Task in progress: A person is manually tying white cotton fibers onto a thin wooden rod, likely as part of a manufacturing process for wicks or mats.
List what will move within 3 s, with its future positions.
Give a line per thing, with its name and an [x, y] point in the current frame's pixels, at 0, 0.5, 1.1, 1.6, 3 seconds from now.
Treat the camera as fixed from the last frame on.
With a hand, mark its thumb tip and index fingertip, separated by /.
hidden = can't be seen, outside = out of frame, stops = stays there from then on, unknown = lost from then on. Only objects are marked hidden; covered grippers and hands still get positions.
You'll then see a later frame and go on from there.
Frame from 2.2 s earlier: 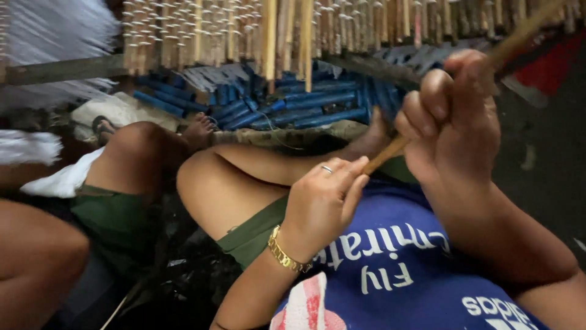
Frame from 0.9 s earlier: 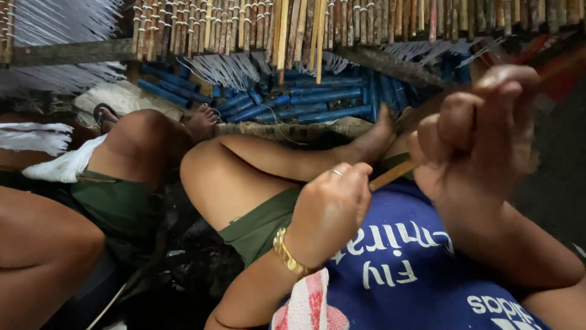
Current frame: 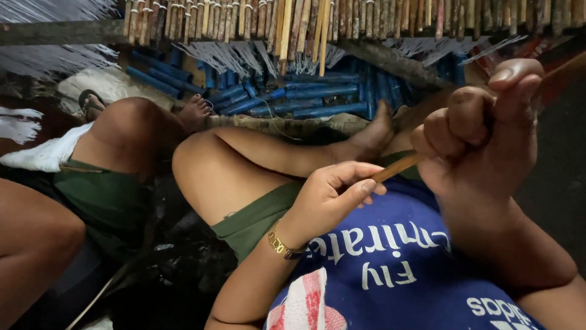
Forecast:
thin wooden rod: [453, 138] [451, 150] [451, 150] [450, 148] [405, 166]
left hand: [372, 184]/[384, 170] [367, 190]/[387, 177] [376, 187]/[389, 190] [375, 186]/[387, 189] [379, 184]/[380, 163]
right hand: [527, 91]/[491, 94] [538, 103]/[499, 108] [537, 107]/[494, 112] [532, 105]/[491, 111] [425, 154]/[458, 159]

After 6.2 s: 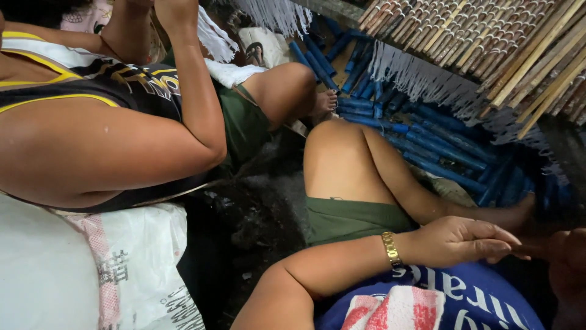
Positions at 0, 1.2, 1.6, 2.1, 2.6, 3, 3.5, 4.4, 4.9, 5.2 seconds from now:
thin wooden rod: [545, 248] [540, 248] [539, 247] [528, 236] outside outside outside outside stops
left hand: [501, 248]/[521, 246] [496, 254]/[512, 259] [494, 254]/[511, 258] [489, 246]/[506, 245] [485, 240]/[505, 230] [483, 239]/[500, 232] [486, 242]/[497, 236] [482, 243]/[495, 243] [486, 243]/[490, 250] [491, 244]/[492, 247]
right hand: outside [565, 239]/[584, 270] outside outside outside outside outside outside outside outside

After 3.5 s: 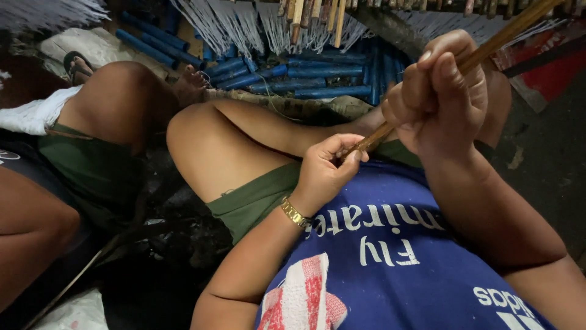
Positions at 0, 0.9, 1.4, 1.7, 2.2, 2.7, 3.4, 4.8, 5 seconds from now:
thin wooden rod: [430, 94] [432, 99] [433, 98] [433, 99] [431, 104] [431, 104] [431, 103] [439, 114] [447, 110]
left hand: [360, 153]/[366, 142] [355, 157]/[365, 151] [357, 156]/[364, 159] [360, 155]/[364, 156] [366, 152]/[362, 166] [360, 153]/[368, 161] [353, 150]/[371, 152] [365, 157]/[379, 142] [351, 159]/[364, 148]
right hand: [449, 64]/[426, 73] [449, 74]/[425, 83] [449, 74]/[424, 83] [442, 81]/[421, 89] [436, 89]/[417, 96] [446, 84]/[422, 90] [441, 87]/[418, 93] [563, 64]/[487, 81] outside

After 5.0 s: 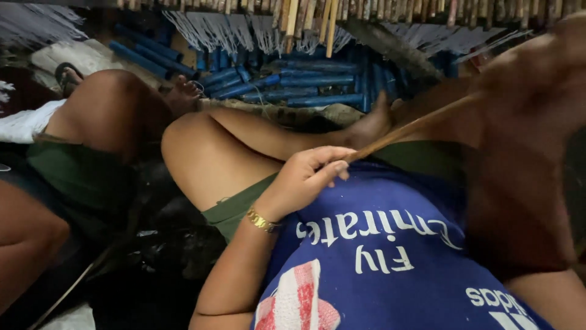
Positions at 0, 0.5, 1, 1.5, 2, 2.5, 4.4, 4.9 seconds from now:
thin wooden rod: [435, 115] [442, 115] [435, 132] [435, 141] [437, 141] [431, 127] [448, 143] [448, 137]
left hand: [344, 164]/[356, 153] [360, 168]/[368, 161] [362, 178]/[363, 166] [362, 180]/[365, 168] [357, 177]/[361, 169] [344, 152]/[349, 144] [368, 172]/[380, 175] [369, 175]/[379, 159]
right hand: outside [585, 40]/[564, 60] [567, 68]/[542, 82] [551, 110]/[537, 111] [577, 71]/[548, 99] outside/[573, 93] outside/[584, 120] [530, 98]/[539, 121]

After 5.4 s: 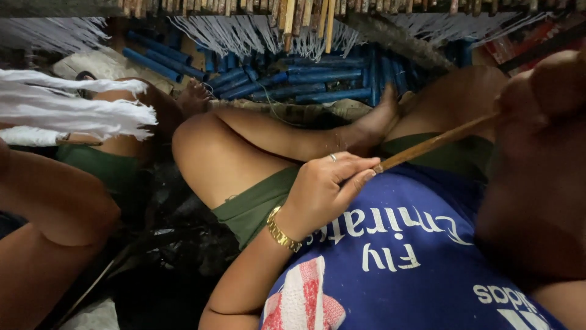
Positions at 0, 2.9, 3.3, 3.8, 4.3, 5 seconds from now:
thin wooden rod: [453, 135] [473, 141] [463, 114] [460, 120] [466, 124] [457, 126]
left hand: [372, 175]/[380, 160] [380, 165]/[371, 174] [372, 156]/[385, 140] [375, 153]/[378, 152] [373, 160]/[382, 149] [384, 153]/[370, 154]

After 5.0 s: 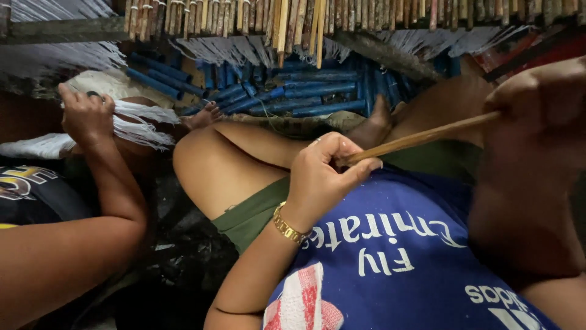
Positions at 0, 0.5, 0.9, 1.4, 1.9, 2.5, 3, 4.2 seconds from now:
thin wooden rod: [435, 134] [427, 119] [442, 123] [441, 132] [445, 136] [444, 138] [448, 139] [452, 142]
left hand: [371, 161]/[358, 162] [362, 147]/[359, 133] [361, 161]/[375, 143] [369, 165]/[378, 155] [371, 165]/[381, 163] [364, 165]/[374, 159] [357, 158]/[377, 155] [376, 171]/[382, 167]

